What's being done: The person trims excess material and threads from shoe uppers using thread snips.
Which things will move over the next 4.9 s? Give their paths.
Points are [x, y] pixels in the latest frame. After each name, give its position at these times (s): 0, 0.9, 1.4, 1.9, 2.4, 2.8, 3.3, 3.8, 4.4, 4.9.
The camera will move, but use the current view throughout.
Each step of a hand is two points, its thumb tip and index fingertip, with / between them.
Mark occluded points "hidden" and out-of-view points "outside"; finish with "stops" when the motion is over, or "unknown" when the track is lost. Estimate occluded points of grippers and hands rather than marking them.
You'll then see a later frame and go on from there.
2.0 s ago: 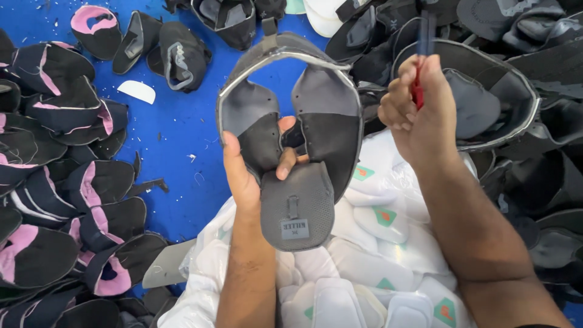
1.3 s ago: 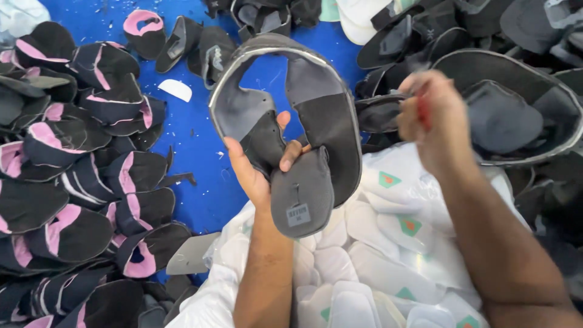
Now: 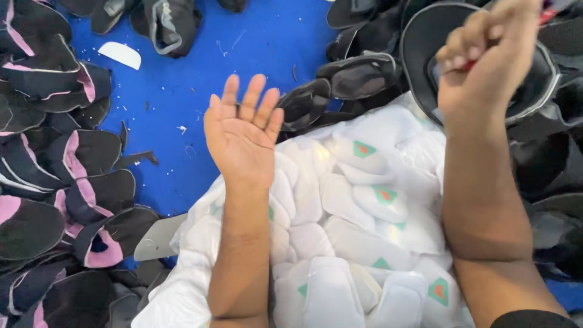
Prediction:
red-handled thread snips: [533, 23] [369, 68] [372, 97] [367, 88] [350, 87] [332, 114] [337, 117] [317, 115] [322, 111] [328, 117]
black and grey knit shoe upper: [301, 105] [253, 97] [325, 65] [241, 62] [282, 50] [333, 59] [250, 63] [234, 67] [204, 67] [223, 66]
black and grey knit shoe upper: [360, 77] [360, 77] [341, 83] [327, 89] [318, 101] [309, 111] [323, 112] [368, 89] stops
left hand: [211, 102]/[235, 78] [250, 96]/[242, 77] [326, 156]/[338, 114] [261, 118]/[265, 90] [244, 121]/[244, 95] [266, 133]/[266, 97] [220, 132]/[211, 99] [213, 136]/[206, 101] [192, 137]/[199, 102] [199, 130]/[216, 93]
right hand: [541, 13]/[495, 47] [348, 71]/[346, 82] [354, 97]/[347, 121] [346, 99]/[313, 92] [338, 103]/[359, 85] [324, 127]/[334, 125] [324, 133]/[341, 127] [311, 130]/[324, 125] [314, 121]/[323, 127] [305, 132]/[294, 118]

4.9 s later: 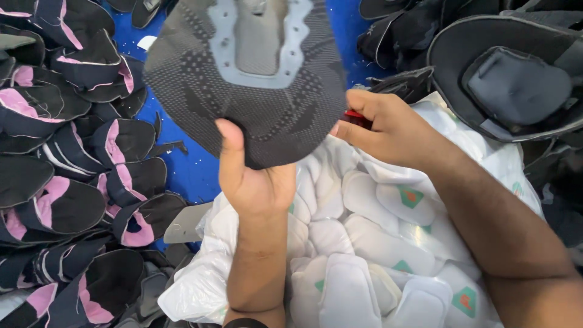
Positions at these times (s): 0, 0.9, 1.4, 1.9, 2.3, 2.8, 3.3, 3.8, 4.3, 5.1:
red-handled thread snips: [353, 115] [497, 32] [485, 41] [403, 64] [378, 95] [385, 76] [357, 106] [376, 115] [440, 43] [416, 68]
black and grey knit shoe upper: [248, 64] [329, 71] [354, 64] [283, 68] [286, 67] [277, 71] [278, 65] [303, 72] [332, 91] [314, 91]
left hand: [223, 128]/[240, 92] [344, 147]/[341, 127] [336, 150]/[334, 119] [269, 112]/[257, 81] [282, 115]/[270, 88] [270, 115]/[261, 82] [288, 119]/[285, 100] [315, 123]/[307, 98] [291, 122]/[291, 90] [250, 115]/[284, 87]
right hand: [329, 130]/[318, 116] [444, 51]/[439, 50] [453, 60]/[437, 74] [416, 69]/[418, 73] [365, 115]/[390, 91] [381, 91]/[385, 101] [346, 126]/[369, 111] [345, 141]/[369, 85] [408, 68]/[412, 31] [373, 74]/[357, 59]

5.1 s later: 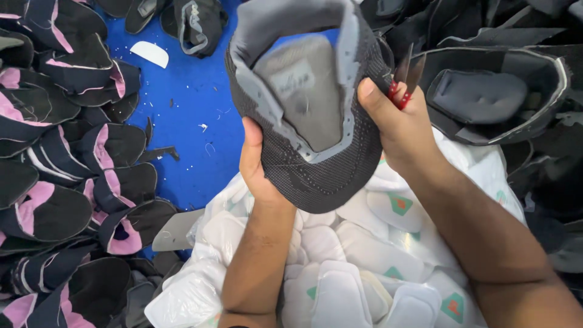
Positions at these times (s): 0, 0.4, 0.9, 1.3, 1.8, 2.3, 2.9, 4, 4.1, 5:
red-handled thread snips: [404, 82] [374, 93] [340, 166] [386, 98] [378, 97] [377, 100] [380, 100] [379, 95] [378, 95] [374, 100]
black and grey knit shoe upper: [310, 100] [283, 107] [296, 96] [262, 107] [299, 108] [294, 106] [302, 108] [299, 103] [298, 104] [291, 101]
left hand: [247, 122]/[281, 96] [230, 120]/[263, 86] [268, 131]/[308, 107] [216, 127]/[248, 85] [269, 134]/[299, 108] [254, 129]/[286, 95] [265, 127]/[290, 97] [266, 126]/[288, 94] [265, 126]/[288, 94] [260, 127]/[276, 96]
right hand: [365, 86]/[350, 72] [345, 100]/[362, 95] [337, 157]/[325, 153] [399, 104]/[393, 112] [359, 114]/[390, 99] [356, 118]/[387, 97] [359, 118]/[393, 107] [359, 111]/[392, 101] [358, 112]/[392, 100] [358, 115]/[384, 106]

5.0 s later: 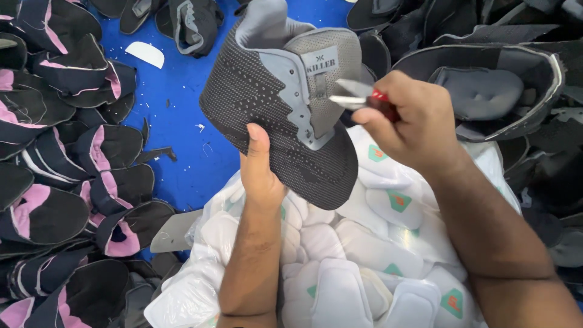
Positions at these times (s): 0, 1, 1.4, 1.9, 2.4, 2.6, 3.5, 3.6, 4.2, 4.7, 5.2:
red-handled thread snips: [369, 98] [381, 97] [373, 103] [362, 105] [427, 93] [412, 76] [357, 126] [365, 118] [418, 64] [397, 111] [375, 105]
black and grey knit shoe upper: [284, 100] [297, 118] [275, 104] [289, 108] [287, 102] [298, 112] [275, 83] [308, 75] [286, 84] [311, 103] [315, 96]
left hand: [253, 128]/[269, 95] [265, 121]/[265, 89] [249, 120]/[247, 86] [266, 120]/[267, 89] [263, 121]/[266, 92] [265, 124]/[278, 93] [295, 166]/[316, 94] [284, 164]/[316, 91] [251, 128]/[265, 88] [245, 104]/[296, 83] [298, 113]/[293, 93]
right hand: [353, 114]/[380, 105] [372, 109]/[395, 104] [359, 118]/[385, 100] [350, 125]/[379, 102] [399, 108]/[414, 74] [379, 99]/[375, 72] [328, 137]/[321, 83] [365, 83]/[350, 75] [383, 70]/[381, 56] [353, 135]/[345, 121] [334, 135]/[332, 107]

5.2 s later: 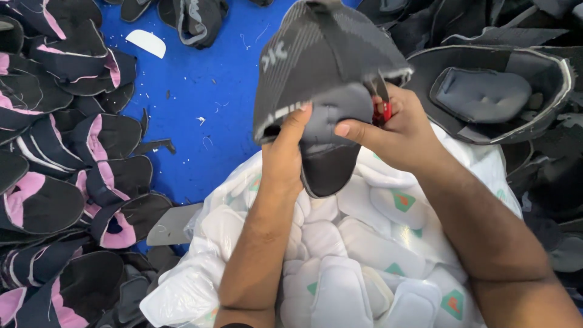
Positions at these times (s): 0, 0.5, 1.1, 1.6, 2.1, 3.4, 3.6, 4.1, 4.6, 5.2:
red-handled thread snips: [383, 102] [360, 96] [349, 107] [377, 79] [348, 109] [405, 63] [357, 100] [339, 122] [339, 115] [335, 119]
black and grey knit shoe upper: [323, 91] [305, 83] [317, 84] [303, 84] [313, 83] [309, 84] [318, 80] [306, 95] [302, 101] [309, 100]
left hand: [305, 107]/[300, 87] [282, 93]/[277, 80] [285, 100]/[291, 99] [275, 91]/[278, 87] [282, 98]/[289, 100] [279, 95]/[284, 84] [291, 99]/[298, 107] [288, 113]/[289, 127] [282, 108]/[291, 112] [286, 109]/[290, 122]
right hand: [341, 130]/[340, 103] [348, 114]/[367, 97] [333, 123]/[366, 111] [372, 88]/[386, 104] [333, 126]/[367, 117] [419, 77]/[395, 95] [343, 119]/[368, 98] [331, 142]/[354, 124] [344, 122]/[357, 133] [332, 130]/[354, 128]

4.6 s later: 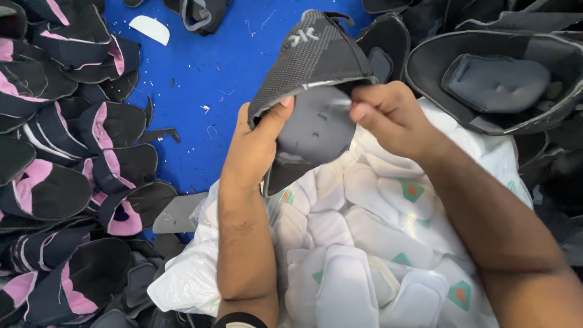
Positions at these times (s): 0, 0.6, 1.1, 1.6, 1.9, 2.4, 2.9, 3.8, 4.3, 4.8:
red-handled thread snips: [349, 106] [345, 110] [384, 74] [355, 90] [371, 80] [355, 94] [349, 96] [421, 50] [389, 79] [412, 60]
black and grey knit shoe upper: [312, 91] [319, 91] [278, 55] [290, 60] [275, 60] [270, 57] [282, 59] [288, 58] [322, 68] [284, 59]
left hand: [291, 98]/[300, 103] [295, 100]/[299, 113] [278, 80]/[272, 59] [289, 83]/[277, 60] [273, 81]/[261, 58] [273, 80]/[260, 57] [283, 81]/[272, 58] [289, 84]/[281, 63] [331, 94]/[318, 78] [302, 90]/[286, 83]
right hand: [355, 114]/[368, 125] [342, 121]/[365, 120] [394, 82]/[381, 87] [342, 106]/[369, 96] [362, 96]/[383, 93] [342, 110]/[369, 95] [336, 112]/[362, 100] [444, 30]/[411, 66] [352, 106]/[358, 88] [424, 48]/[405, 72]

